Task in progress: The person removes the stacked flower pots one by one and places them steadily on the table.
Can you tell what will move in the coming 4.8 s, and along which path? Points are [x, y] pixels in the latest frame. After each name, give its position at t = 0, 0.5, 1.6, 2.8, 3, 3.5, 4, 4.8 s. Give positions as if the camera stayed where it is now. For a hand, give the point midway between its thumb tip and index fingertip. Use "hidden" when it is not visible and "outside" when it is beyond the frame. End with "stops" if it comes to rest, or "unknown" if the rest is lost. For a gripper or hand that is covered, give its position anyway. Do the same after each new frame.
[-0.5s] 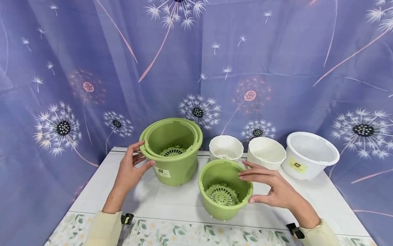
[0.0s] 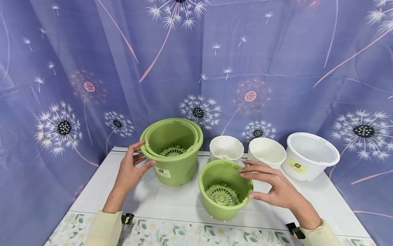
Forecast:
right hand: [246, 187] [244, 183] [236, 171] [222, 159] [218, 156] [208, 152] [201, 151] [193, 149]

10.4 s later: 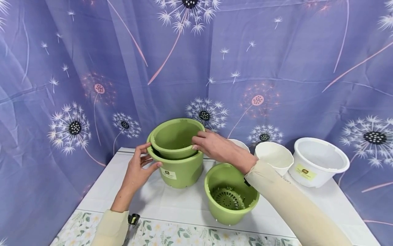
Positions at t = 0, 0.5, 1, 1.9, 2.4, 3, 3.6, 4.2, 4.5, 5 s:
medium green plastic flower pot: [177, 141] [176, 141] [177, 139] [178, 135] [179, 133] [180, 128] [182, 123] [186, 118] [190, 117] [195, 119]
right hand: [196, 149] [196, 149] [197, 147] [198, 140] [200, 137] [203, 132] [206, 128] [213, 124] [218, 123] [225, 126]

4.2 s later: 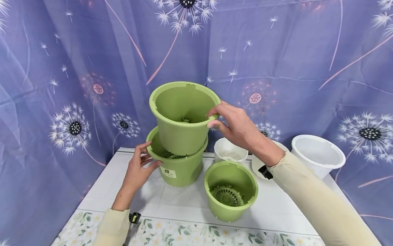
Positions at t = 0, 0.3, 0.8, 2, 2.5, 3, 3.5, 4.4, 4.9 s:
medium green plastic flower pot: [184, 117] [189, 116] [194, 118] [219, 121] [232, 122] [246, 125] [259, 129] [286, 136] [298, 142]
right hand: [212, 122] [216, 122] [223, 125] [253, 132] [270, 138] [287, 145] [300, 151] [331, 162] [343, 165]

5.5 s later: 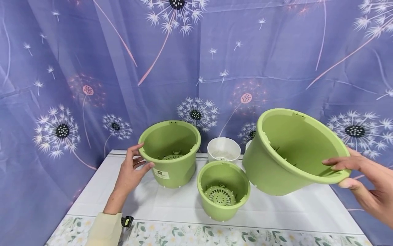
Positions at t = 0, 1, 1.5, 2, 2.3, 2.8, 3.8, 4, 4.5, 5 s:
medium green plastic flower pot: [294, 151] [300, 168] [298, 176] [294, 183] [290, 187] [287, 189] stops
right hand: [338, 171] [347, 186] [343, 193] [334, 201] [326, 207] [318, 206] [313, 206] [312, 206] [312, 204] [314, 196]

